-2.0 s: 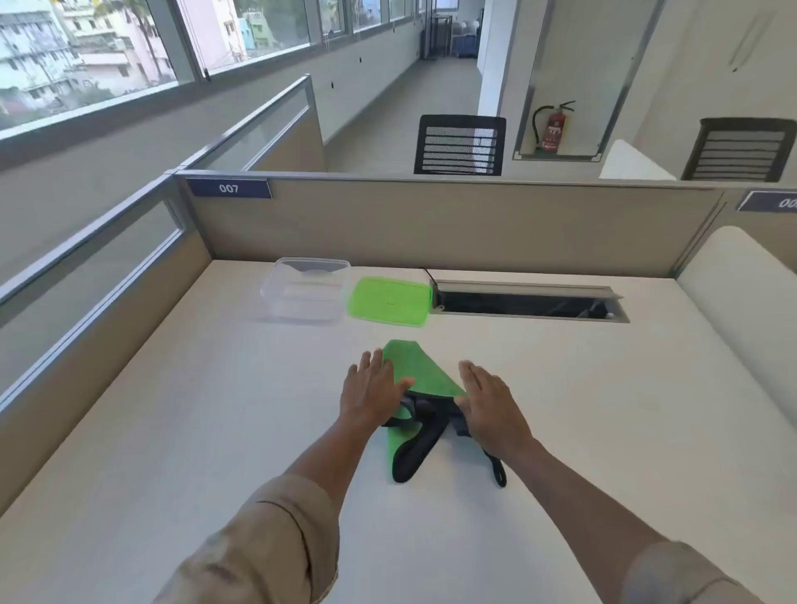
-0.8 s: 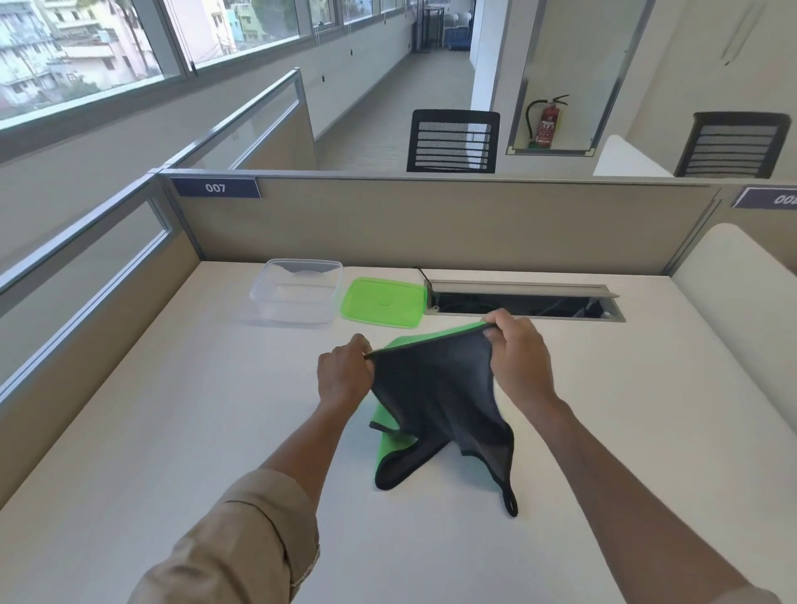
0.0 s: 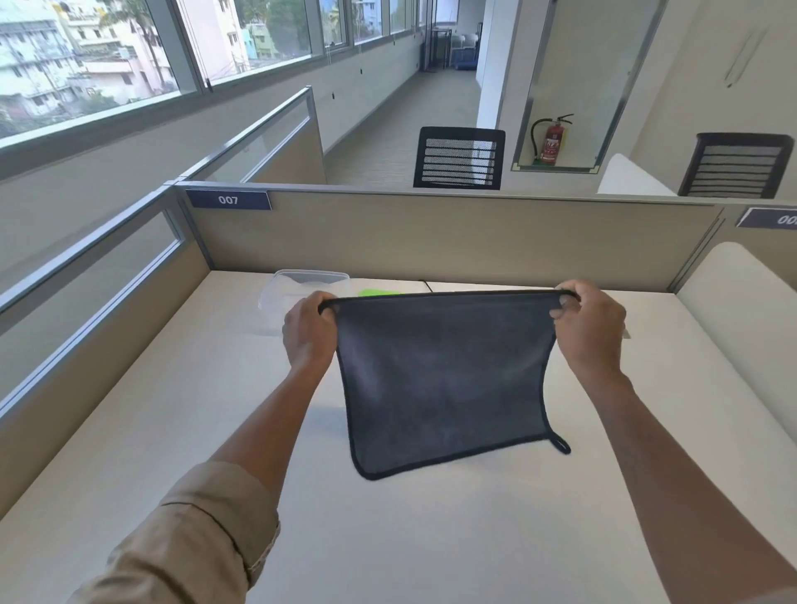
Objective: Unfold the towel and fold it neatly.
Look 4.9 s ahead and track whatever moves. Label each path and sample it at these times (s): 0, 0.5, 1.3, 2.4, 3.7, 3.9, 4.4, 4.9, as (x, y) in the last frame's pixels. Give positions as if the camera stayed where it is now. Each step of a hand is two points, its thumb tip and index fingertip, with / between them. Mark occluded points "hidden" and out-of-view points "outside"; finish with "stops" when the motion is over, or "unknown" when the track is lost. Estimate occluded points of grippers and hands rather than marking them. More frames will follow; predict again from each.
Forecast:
green and black towel: (443, 374) (447, 389) (452, 403) (453, 402) (411, 410) (418, 408) (454, 405) (463, 408)
left hand: (322, 310)/(336, 302) (351, 344)/(360, 339) (363, 447)/(365, 444) (361, 376)/(347, 367) (324, 383)/(318, 386) (343, 367)/(337, 373) (425, 350)/(417, 340) (480, 357)/(469, 347)
right hand: (572, 304)/(560, 294) (576, 337)/(559, 330) (570, 428)/(555, 421) (375, 440)/(389, 422) (348, 456)/(344, 448) (366, 432)/(363, 433) (445, 420)/(444, 413) (494, 425)/(497, 415)

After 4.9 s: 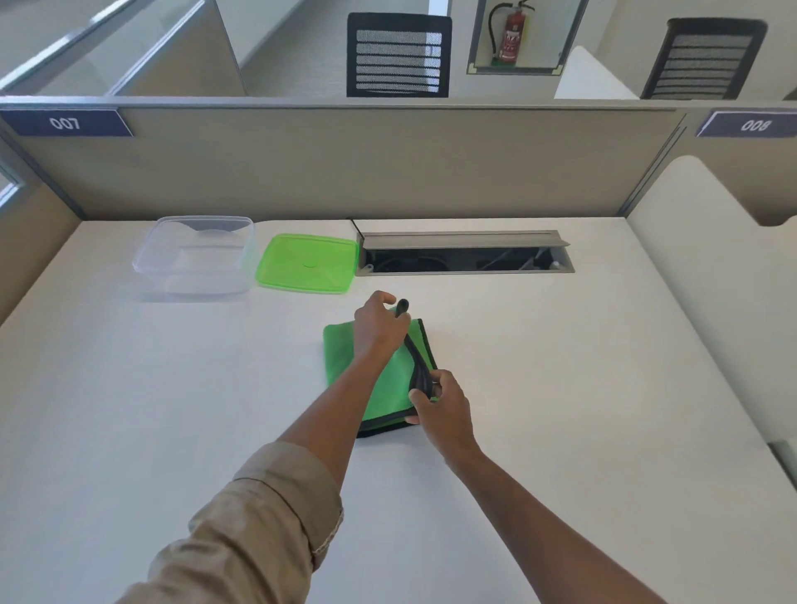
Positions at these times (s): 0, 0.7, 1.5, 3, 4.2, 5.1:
green and black towel: (384, 376) (394, 373) (385, 373) (383, 364) (387, 356) (391, 360)
left hand: (405, 315)/(393, 302) (387, 350)/(390, 329) (369, 431)/(373, 408) (344, 388)/(337, 377) (345, 328)/(333, 332) (353, 348)/(338, 320)
right hand: (417, 393)/(422, 381) (455, 402)/(443, 375) (433, 432)/(425, 390) (424, 380)/(435, 361) (424, 331)/(439, 335) (430, 350)/(442, 348)

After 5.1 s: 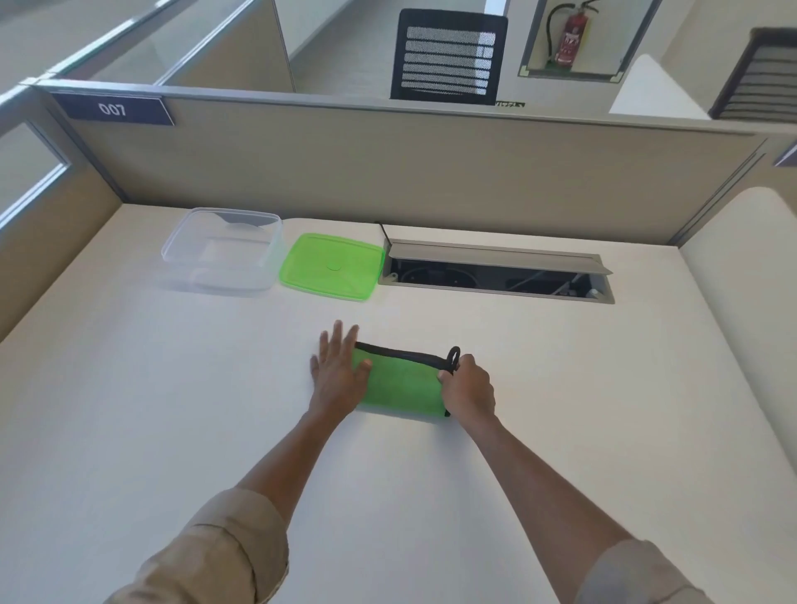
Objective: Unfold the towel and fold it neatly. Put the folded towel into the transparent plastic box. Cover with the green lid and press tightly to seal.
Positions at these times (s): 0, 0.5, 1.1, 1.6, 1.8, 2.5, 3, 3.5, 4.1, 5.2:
green and black towel: (402, 379) (390, 388) (346, 384) (260, 367) (240, 347) (201, 227) (223, 234) (228, 247) (221, 248) (216, 246)
left hand: (364, 361)/(352, 329) (364, 370)/(345, 379) (313, 368)/(319, 370) (222, 351)/(234, 353) (199, 331)/(208, 342) (174, 211)/(159, 220) (200, 226)/(181, 220) (186, 237)/(196, 232) (187, 237)/(199, 245) (286, 299)/(302, 282)
right hand: (445, 373)/(457, 372) (427, 387)/(453, 379) (394, 371)/(416, 377) (311, 353)/(324, 366) (289, 337)/(311, 338) (242, 217)/(248, 221) (256, 224)/(265, 224) (273, 237)/(269, 218) (259, 227)/(248, 217) (361, 310)/(358, 294)

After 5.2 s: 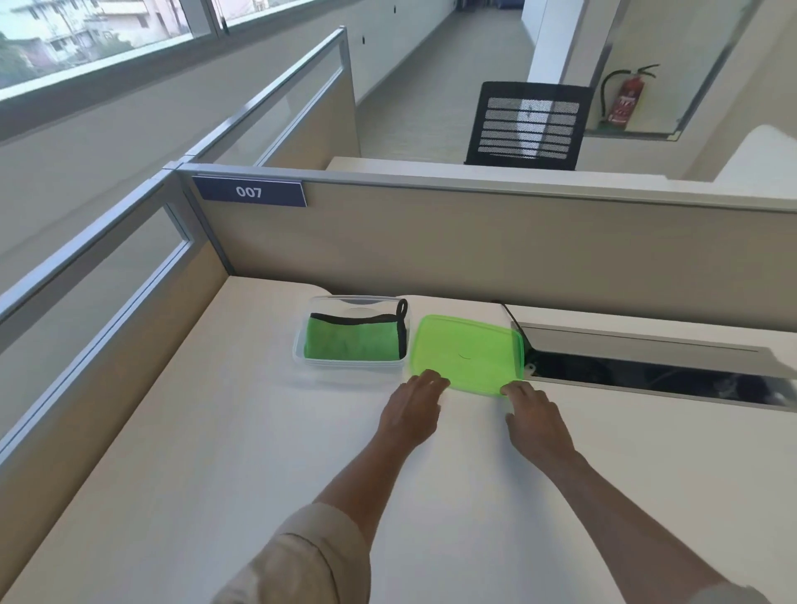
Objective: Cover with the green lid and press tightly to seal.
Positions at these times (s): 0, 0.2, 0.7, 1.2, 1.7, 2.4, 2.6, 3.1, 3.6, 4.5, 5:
green plastic lid: (467, 355) (469, 355) (467, 361) (476, 372) (485, 379) (383, 333) (376, 322) (359, 319) (357, 323) (358, 331) (358, 332)
left hand: (431, 402)/(445, 380) (437, 409)/(448, 383) (415, 392)/(424, 391) (413, 394)/(423, 390) (427, 389)/(419, 356) (322, 332)/(308, 314) (325, 328)/(303, 304) (314, 321)/(291, 301) (310, 321)/(296, 310) (334, 339)/(300, 312) (332, 348)/(301, 314)
right hand: (515, 417)/(506, 395) (523, 412)/(508, 392) (533, 400)/(519, 399) (552, 404)/(540, 395) (563, 380)/(560, 367) (431, 336)/(441, 306) (422, 316)/(439, 295) (397, 312)/(416, 295) (395, 318)/(412, 303) (402, 329)/(413, 312) (405, 336)/(413, 310)

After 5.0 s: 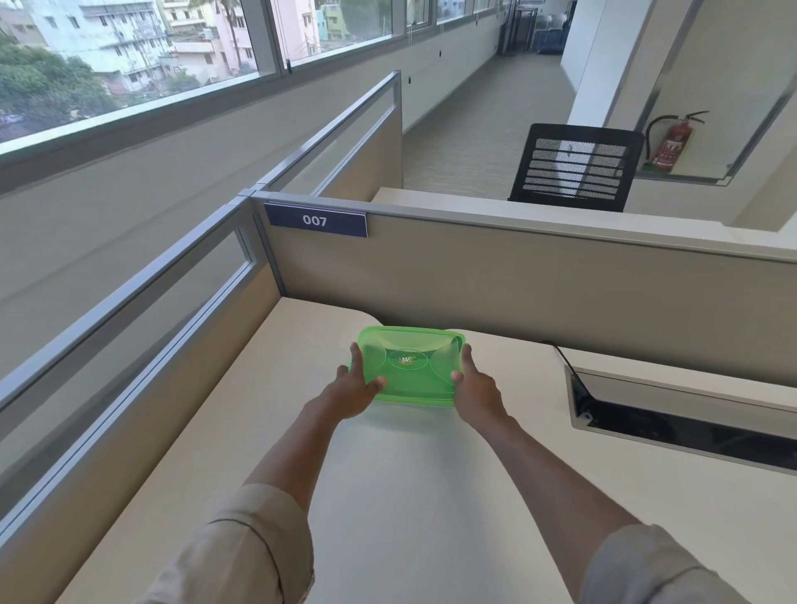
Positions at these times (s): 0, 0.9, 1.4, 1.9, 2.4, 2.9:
left hand: (384, 379)/(354, 341) (380, 373)/(357, 338) (386, 368)/(360, 334) (408, 368)/(394, 337) (404, 369)/(393, 339) (411, 353)/(397, 316)
right hand: (458, 373)/(467, 346) (460, 378)/(467, 349) (448, 369)/(464, 342) (421, 370)/(435, 343) (421, 371)/(435, 344) (435, 355)/(453, 325)

